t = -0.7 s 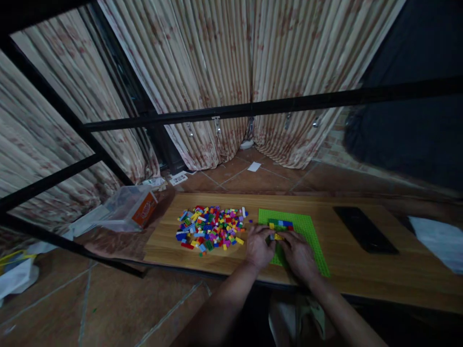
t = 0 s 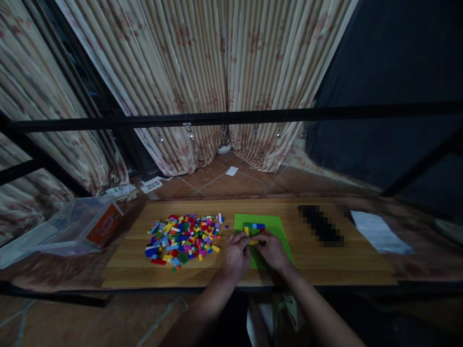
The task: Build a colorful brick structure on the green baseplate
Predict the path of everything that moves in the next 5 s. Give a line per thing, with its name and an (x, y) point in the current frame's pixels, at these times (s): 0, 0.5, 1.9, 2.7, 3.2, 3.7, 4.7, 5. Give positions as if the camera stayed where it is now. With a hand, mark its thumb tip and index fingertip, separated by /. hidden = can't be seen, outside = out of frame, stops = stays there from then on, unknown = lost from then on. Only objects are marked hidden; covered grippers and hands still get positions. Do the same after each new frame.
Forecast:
left hand: (245, 248)/(252, 242) (244, 252)/(251, 242) (244, 252)/(251, 242) (245, 253)/(251, 244) (245, 253)/(251, 244) (260, 261)/(262, 247) (261, 273)/(261, 250) (181, 243)/(178, 229)
right hand: (256, 245)/(249, 241) (255, 245)/(249, 241) (264, 243)/(259, 240) (257, 242)/(253, 242) (257, 242)/(252, 242) (274, 254)/(268, 248) (271, 248)/(269, 245) (271, 249)/(270, 245)

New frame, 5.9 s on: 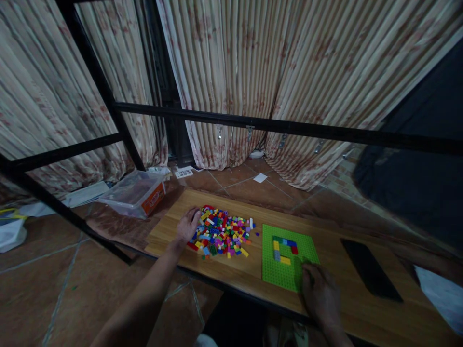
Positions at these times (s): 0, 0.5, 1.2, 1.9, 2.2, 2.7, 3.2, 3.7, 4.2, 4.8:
yellow brick: hidden hidden hidden hidden hidden hidden hidden hidden (228, 235) (269, 287)
long red brick: (192, 247) hidden hidden (205, 258) hidden hidden hidden hidden hidden (205, 253)
left hand: (199, 212)/(201, 210) (202, 213)/(203, 209) (211, 267)/(204, 248) (210, 260)/(212, 247) (214, 257)/(218, 253) (221, 245)/(220, 246) (227, 231)/(227, 234) (227, 227)/(232, 228) (232, 238)/(236, 233) (271, 292)/(271, 279)
right hand: (303, 272)/(303, 267) (304, 272)/(302, 268) (305, 271)/(302, 267) (305, 272)/(302, 268) (305, 272)/(302, 267) (305, 271)/(302, 267) (305, 272)/(301, 267) (305, 271)/(301, 266) (305, 271)/(301, 266) (301, 289)/(292, 273)

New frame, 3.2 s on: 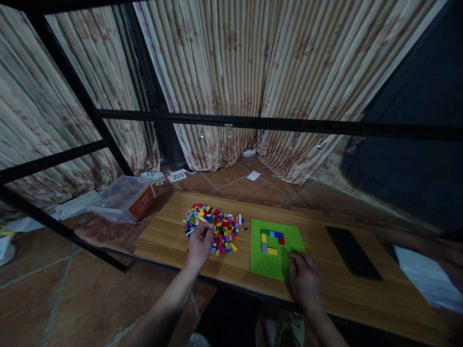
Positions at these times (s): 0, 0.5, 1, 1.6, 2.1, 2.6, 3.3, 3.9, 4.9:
yellow brick: hidden hidden (215, 232) (256, 279) (277, 276) (285, 246) stops
left hand: (213, 228)/(214, 231) (215, 224)/(220, 226) (219, 234)/(224, 229) (257, 283)/(258, 270) (268, 276)/(271, 263) (270, 269)/(275, 250) (273, 270)/(276, 250) (272, 271)/(276, 252) (270, 269)/(270, 246)
right hand: (291, 261)/(289, 258) (291, 261)/(288, 257) (292, 261)/(288, 257) (284, 277)/(276, 263) (283, 282)/(276, 273) (287, 250)/(285, 246) (287, 246)/(284, 245) (284, 246)/(281, 247) (283, 245)/(285, 250)

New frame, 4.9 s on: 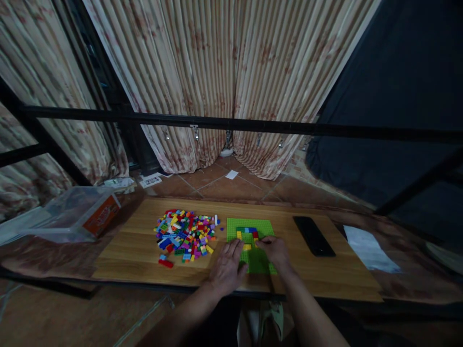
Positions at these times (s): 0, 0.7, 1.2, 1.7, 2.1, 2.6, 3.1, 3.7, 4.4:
left hand: (245, 266)/(244, 244) (241, 265)/(241, 243) (154, 244)/(148, 234) (155, 236)/(158, 232) (156, 235)/(160, 229) (155, 235)/(159, 229) (177, 232)/(178, 223) (250, 245)/(256, 237) (237, 252)/(248, 236)

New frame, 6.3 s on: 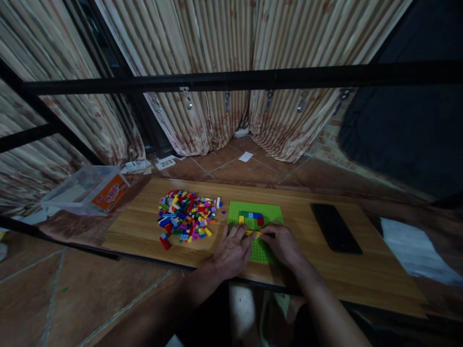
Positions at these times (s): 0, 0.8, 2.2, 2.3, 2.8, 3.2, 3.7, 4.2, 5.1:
long red brick: (165, 243) (165, 243) (165, 243) (165, 243) (165, 243) (165, 243) (162, 242) (187, 246) (224, 254)
left hand: (251, 248)/(258, 235) (252, 247)/(256, 231) (253, 251)/(261, 238) (252, 251)/(261, 238) (245, 254)/(254, 240) (166, 252)/(159, 240) (163, 245)/(165, 237) (189, 247)/(191, 239) (219, 256)/(226, 253)
right hand: (262, 235)/(258, 234) (270, 231)/(265, 229) (269, 227)/(266, 230) (270, 226)/(267, 228) (269, 220)/(266, 220) (260, 222)/(258, 221) (260, 223)/(258, 222) (248, 229)/(244, 224) (235, 246)/(229, 246)

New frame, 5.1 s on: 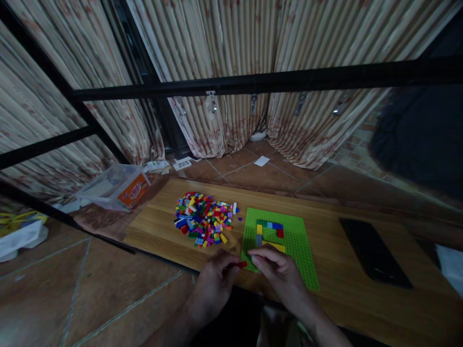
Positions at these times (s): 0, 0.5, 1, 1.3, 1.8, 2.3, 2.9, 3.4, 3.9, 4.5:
small light blue brick: hidden (275, 240) (258, 245) (248, 248) hidden hidden hidden hidden hidden hidden
orange brick: hidden hidden hidden hidden hidden hidden hidden hidden (252, 240) (257, 250)
left hand: (235, 266)/(243, 264) (202, 209)/(206, 207) (191, 218)/(201, 212) (217, 217)/(221, 212) (216, 210)/(219, 208) (221, 238)/(224, 230) (189, 221)/(199, 216) (199, 220)/(202, 218) (247, 236)/(244, 246) (255, 243)/(250, 259)
right hand: (254, 257)/(247, 257) (277, 239)/(272, 235) (255, 250)/(253, 241) (245, 253)/(241, 243) (234, 251)/(235, 231) (240, 252)/(236, 242) (241, 252)/(237, 249) (246, 250)/(238, 247) (257, 248)/(251, 231) (255, 252)/(251, 254)

